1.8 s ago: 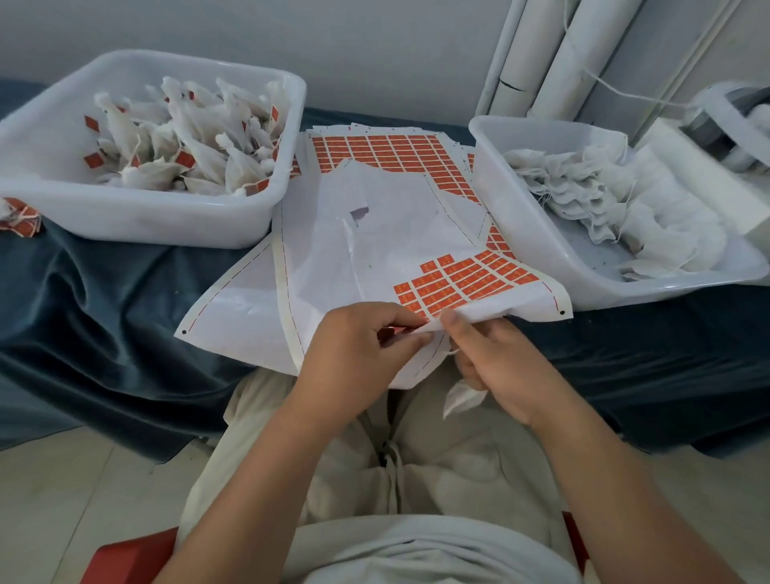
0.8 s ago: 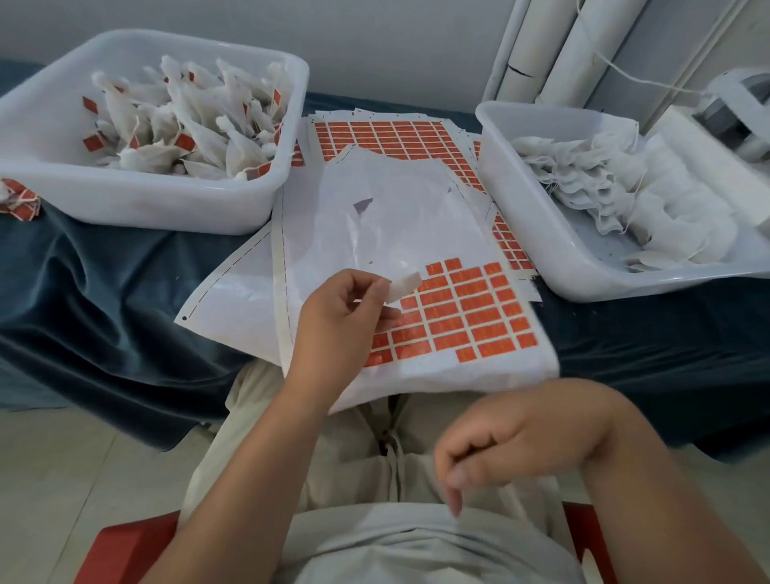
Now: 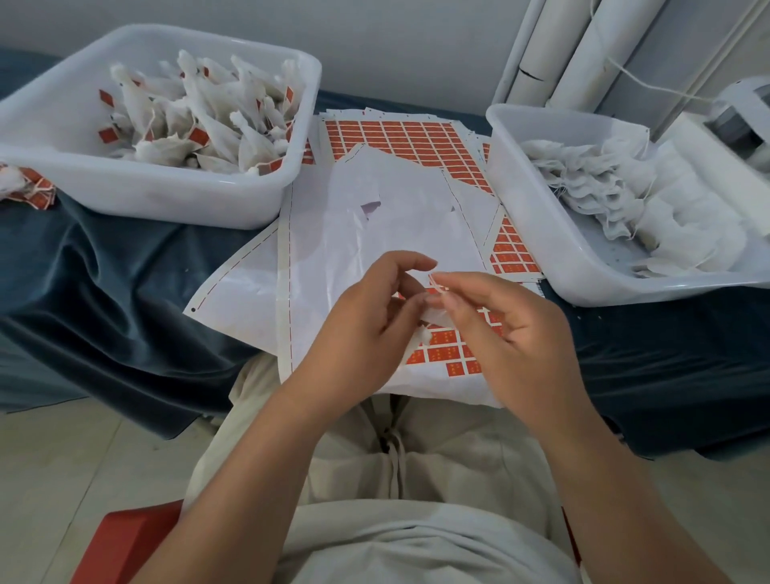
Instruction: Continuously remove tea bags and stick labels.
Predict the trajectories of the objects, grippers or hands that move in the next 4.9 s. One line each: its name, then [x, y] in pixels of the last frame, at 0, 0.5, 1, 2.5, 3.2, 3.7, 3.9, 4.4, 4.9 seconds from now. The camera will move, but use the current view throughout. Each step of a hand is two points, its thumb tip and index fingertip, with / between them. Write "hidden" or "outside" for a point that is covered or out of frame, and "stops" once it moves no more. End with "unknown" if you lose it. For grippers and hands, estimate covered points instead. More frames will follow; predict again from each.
white tea bag: [431, 369] [440, 345] [417, 371] [395, 371] [391, 373] [384, 379] [385, 380] [382, 380] [398, 362]
orange sticker label: [434, 314] [435, 310] hidden [438, 321] [439, 316] [437, 322] [438, 327] [441, 334] [439, 302]
left hand: [420, 293]/[433, 266] [423, 292]/[428, 259] [413, 292]/[417, 263] [424, 290]/[412, 228] [427, 296]/[438, 316] [434, 298]/[444, 324] [440, 305]/[449, 326] [439, 328]/[441, 325] [418, 292]/[435, 306]
right hand: [450, 297]/[434, 276] [461, 292]/[449, 274] [437, 302]/[423, 278] [448, 289]/[442, 277] [459, 286]/[449, 273] [454, 284]/[449, 269] [450, 288]/[445, 272] [450, 286]/[445, 267] [439, 300]/[433, 339]

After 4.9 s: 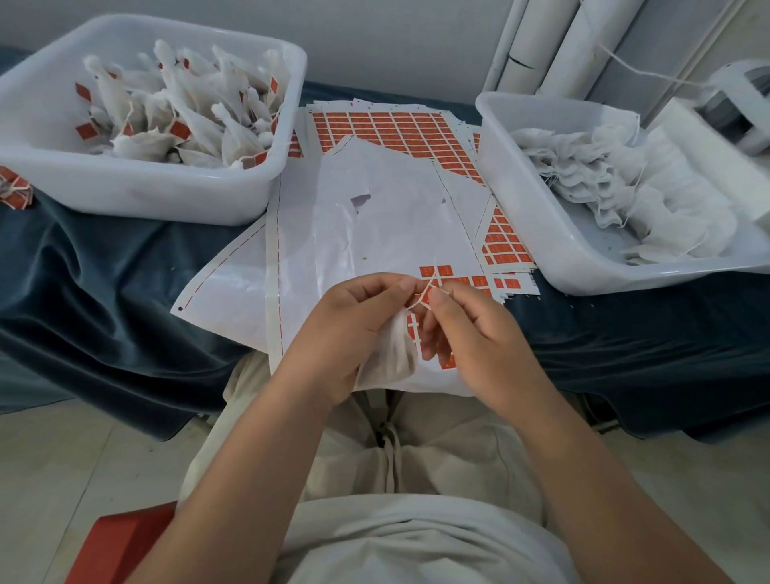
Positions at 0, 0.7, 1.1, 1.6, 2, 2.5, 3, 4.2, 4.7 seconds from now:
white tea bag: [390, 356] [303, 240] outside hidden hidden hidden hidden hidden hidden
orange sticker label: [430, 295] [327, 175] outside hidden hidden hidden hidden hidden hidden
white tea bag: hidden hidden hidden hidden hidden hidden [635, 187] [452, 320] [447, 316]
left hand: [408, 284]/[426, 298] [321, 159]/[327, 169] outside [249, 67]/[246, 66] [391, 250]/[390, 256] [419, 279]/[422, 296] [426, 285]/[430, 299] [415, 284]/[454, 282] [411, 259]/[440, 273]
right hand: [430, 293]/[424, 333] [424, 299]/[416, 343] [404, 335]/[410, 362] [406, 321]/[409, 345] [650, 166]/[662, 140] [677, 254]/[688, 251] [687, 151]/[681, 157] [486, 239]/[441, 237] [430, 279]/[404, 291]

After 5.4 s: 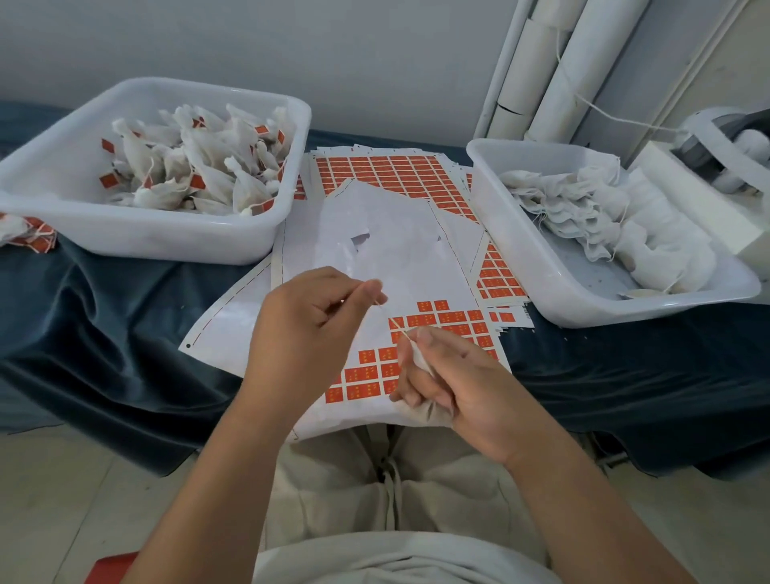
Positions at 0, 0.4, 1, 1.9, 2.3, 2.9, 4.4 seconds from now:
white tea bag: [423, 379] [435, 397] [441, 351] [458, 370] [453, 376] [455, 407] [444, 364]
left hand: [374, 279]/[384, 297] [395, 286]/[394, 314] [425, 335]/[424, 344] [413, 327]/[430, 325] [414, 333]/[414, 337] [429, 355]/[432, 370] [372, 328]/[382, 351]
right hand: [413, 335]/[396, 366] [423, 348]/[405, 383] [431, 317]/[424, 365] [441, 323]/[419, 359] [430, 328]/[408, 365] [417, 348]/[417, 376] [445, 306]/[428, 341]

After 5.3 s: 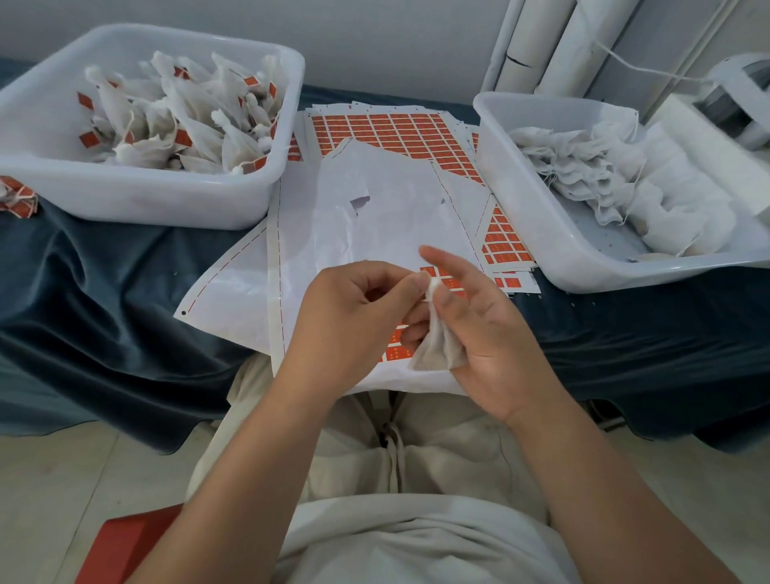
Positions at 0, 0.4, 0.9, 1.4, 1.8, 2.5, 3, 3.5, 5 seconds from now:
sheet of orange labels: [379, 263] [379, 263] [379, 263] [379, 263] [382, 265] [363, 245] [370, 247] [380, 252] [367, 262]
white tea bag: [438, 337] [443, 323] [447, 328] [453, 345] [552, 378] [493, 345] [472, 349] hidden [462, 347]
orange sticker label: hidden hidden hidden hidden hidden hidden [426, 305] [406, 271] [414, 267]
left hand: [418, 274]/[429, 292] [416, 281]/[425, 301] [413, 279]/[414, 303] [391, 261]/[389, 278] [448, 364]/[450, 327] [400, 293]/[400, 286] [431, 305]/[429, 293] [383, 262]/[394, 273] [396, 259]/[416, 293]
right hand: [430, 281]/[412, 259] [459, 270]/[433, 276] [449, 276]/[439, 275] [431, 290]/[428, 299] [506, 324]/[522, 360] [467, 301]/[449, 280] [453, 301]/[443, 278] [473, 366]/[450, 329] [437, 286]/[424, 299]

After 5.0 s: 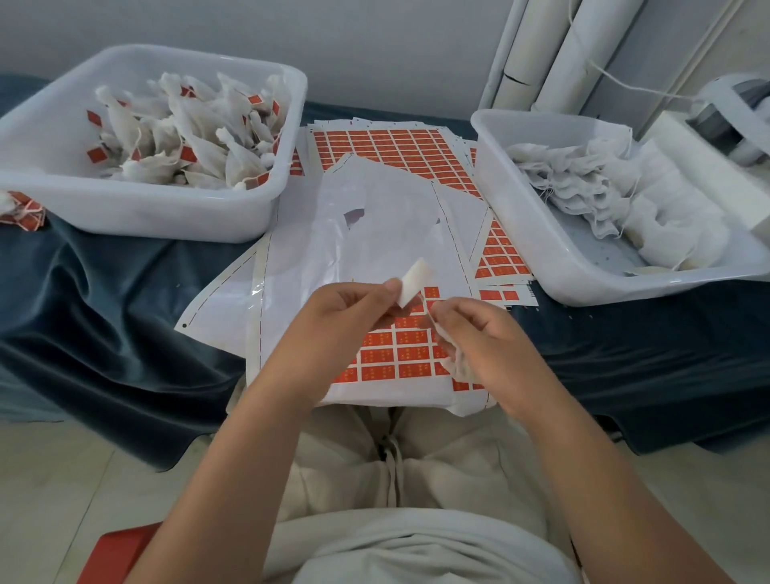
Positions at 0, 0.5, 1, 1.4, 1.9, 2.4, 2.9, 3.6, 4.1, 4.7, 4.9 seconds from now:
white tea bag: [460, 360] [399, 360] [411, 357] [427, 369] [415, 358] [407, 371] [392, 381] [370, 395] [355, 409] [363, 411] [378, 400]
orange sticker label: [413, 282] [400, 317] [406, 332] [415, 312] [412, 300] [426, 309] [441, 318] [435, 313] [436, 322] [430, 309] [426, 303]
left hand: [395, 274]/[414, 307] [386, 303]/[395, 320] [403, 317]/[415, 324] [399, 281]/[415, 294] [389, 284]/[393, 295] [417, 301]/[418, 314] [422, 301]/[420, 311] [409, 295]/[411, 314] [415, 299]/[416, 311] [416, 292]/[419, 304] [399, 282]/[427, 303]
right hand: [435, 300]/[422, 313] [421, 327]/[426, 341] [424, 327]/[418, 328] [434, 312]/[428, 315] [427, 315]/[420, 317] [429, 308]/[425, 304] [447, 293]/[445, 298] [452, 286]/[450, 290] [452, 287]/[441, 293] [431, 298]/[428, 308] [435, 298]/[431, 296]

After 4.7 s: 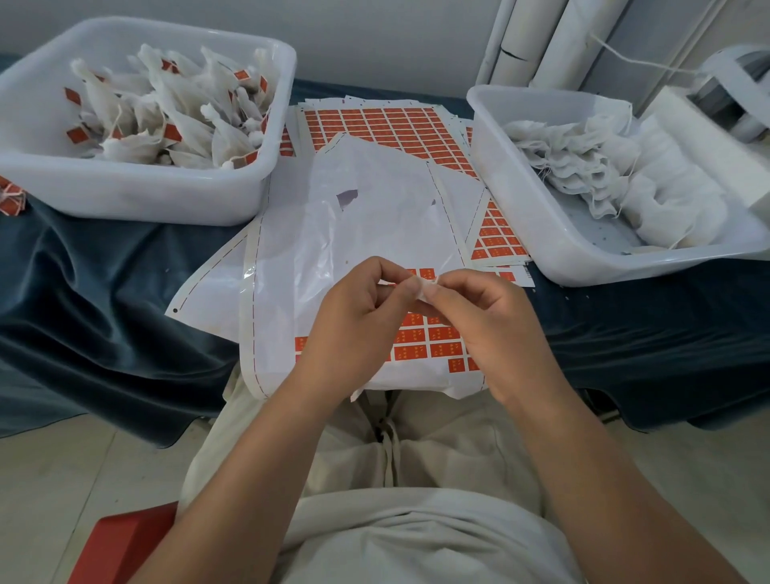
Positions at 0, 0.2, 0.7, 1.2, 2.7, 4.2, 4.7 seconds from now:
white tea bag: [357, 393] [373, 382] [370, 383] [372, 389] [361, 386] hidden hidden
left hand: [411, 272]/[414, 285] [393, 263]/[422, 284] [417, 281]/[429, 289] [430, 303]/[440, 304] [420, 282]/[424, 295] unknown
right hand: [426, 278]/[423, 289] [430, 279]/[426, 277] [431, 275]/[419, 276] [425, 288]/[385, 282] [435, 281]/[425, 292] unknown

